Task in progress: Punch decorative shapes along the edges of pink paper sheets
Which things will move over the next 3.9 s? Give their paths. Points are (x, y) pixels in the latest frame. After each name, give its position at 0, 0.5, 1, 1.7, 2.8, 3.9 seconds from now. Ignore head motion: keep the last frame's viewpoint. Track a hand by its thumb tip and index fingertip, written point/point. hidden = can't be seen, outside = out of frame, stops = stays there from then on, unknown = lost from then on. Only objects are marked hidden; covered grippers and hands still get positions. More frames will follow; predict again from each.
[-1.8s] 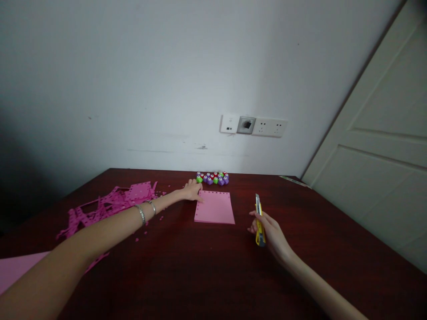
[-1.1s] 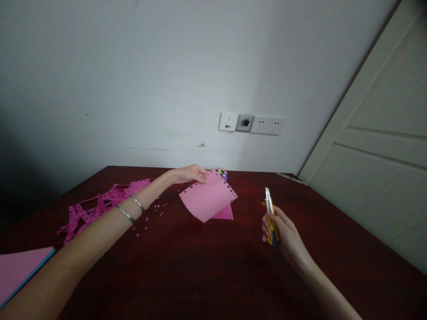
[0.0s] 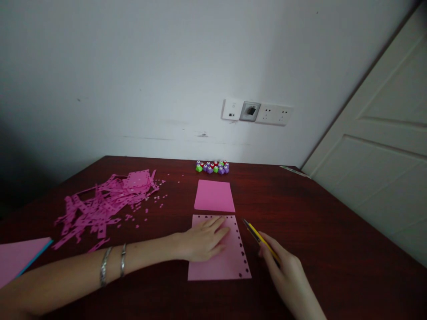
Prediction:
yellow utility knife: (261, 241) (252, 238) (244, 231) (242, 228) (240, 225) (240, 230)
left hand: (225, 248)/(231, 230) (226, 256)/(232, 225) (225, 256)/(232, 223) (225, 253)/(231, 224) (228, 254)/(236, 219) (228, 253)/(235, 221)
right hand: (261, 247)/(255, 233) (251, 239)/(241, 228) (247, 238)/(237, 226) (251, 238)/(240, 226) (248, 241)/(240, 226) (251, 253)/(241, 233)

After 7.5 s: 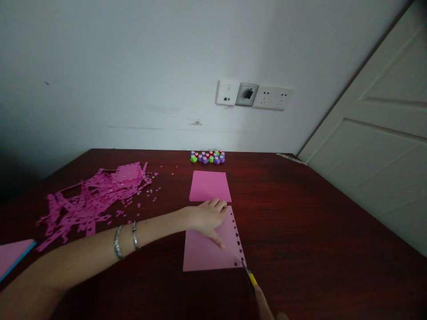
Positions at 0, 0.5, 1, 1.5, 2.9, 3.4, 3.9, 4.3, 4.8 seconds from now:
yellow utility knife: hidden hidden (271, 247) (250, 233) (235, 217) (234, 217) (234, 217) (234, 218) (235, 224)
left hand: (226, 250)/(230, 210) (226, 235)/(216, 208) (218, 243)/(230, 231) (227, 235)/(225, 213) (218, 222)/(228, 209) stops

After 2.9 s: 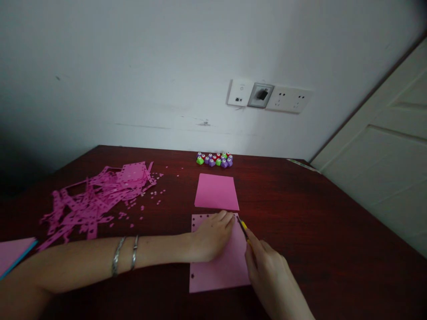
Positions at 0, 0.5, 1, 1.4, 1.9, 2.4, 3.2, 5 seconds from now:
yellow utility knife: (246, 230) (244, 230) (244, 230) (244, 230) (245, 237) (249, 248) hidden hidden
right hand: (254, 247)/(244, 230) (254, 250)/(243, 231) (254, 254)/(243, 231) (256, 258)/(241, 236) (255, 268)/(242, 246) (259, 282)/(244, 258) unknown

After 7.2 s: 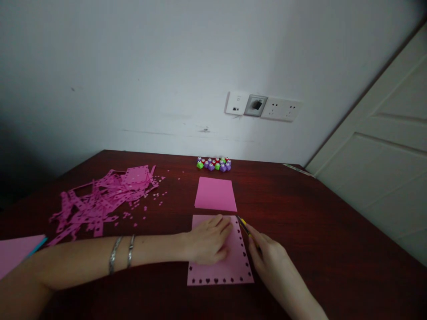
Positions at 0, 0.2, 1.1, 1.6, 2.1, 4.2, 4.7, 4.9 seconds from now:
right hand: (255, 240)/(243, 224) (253, 238)/(242, 222) (250, 239)/(239, 223) (251, 249)/(240, 229) (255, 262)/(242, 239) unknown

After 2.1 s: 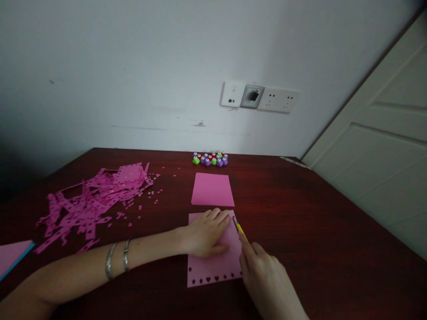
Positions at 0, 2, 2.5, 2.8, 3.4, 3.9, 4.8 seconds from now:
yellow utility knife: (240, 230) hidden hidden hidden (238, 216) (172, 181) (106, 201)
left hand: (229, 248)/(233, 218) (231, 250)/(232, 218) (231, 250)/(232, 218) (231, 250)/(232, 217) (233, 208)/(234, 207) (175, 178)/(176, 183) (134, 186)/(120, 184)

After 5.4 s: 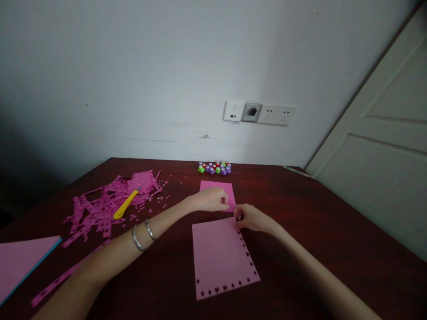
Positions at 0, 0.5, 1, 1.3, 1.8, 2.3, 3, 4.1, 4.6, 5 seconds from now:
pink paper sheet with punched edges: (221, 254) (213, 218) (211, 202) (217, 209) (216, 198) (218, 198) (220, 194) (220, 197) (222, 192) (221, 196)
left hand: (228, 208)/(223, 212) (228, 202)/(225, 204) (224, 192)/(213, 194) (228, 197)/(219, 200) (231, 189)/(228, 196) (229, 188)/(229, 193) (229, 183)/(229, 190) (228, 185)/(214, 194) (226, 189)/(217, 194) (225, 188)/(214, 192)
right hand: (237, 226)/(237, 220) (231, 194)/(233, 201) (225, 186)/(228, 197) (225, 186)/(230, 199) (229, 185)/(232, 199) (230, 182)/(233, 196) (230, 180)/(236, 193) (234, 176)/(242, 188) (234, 179)/(243, 190) (236, 176)/(244, 187)

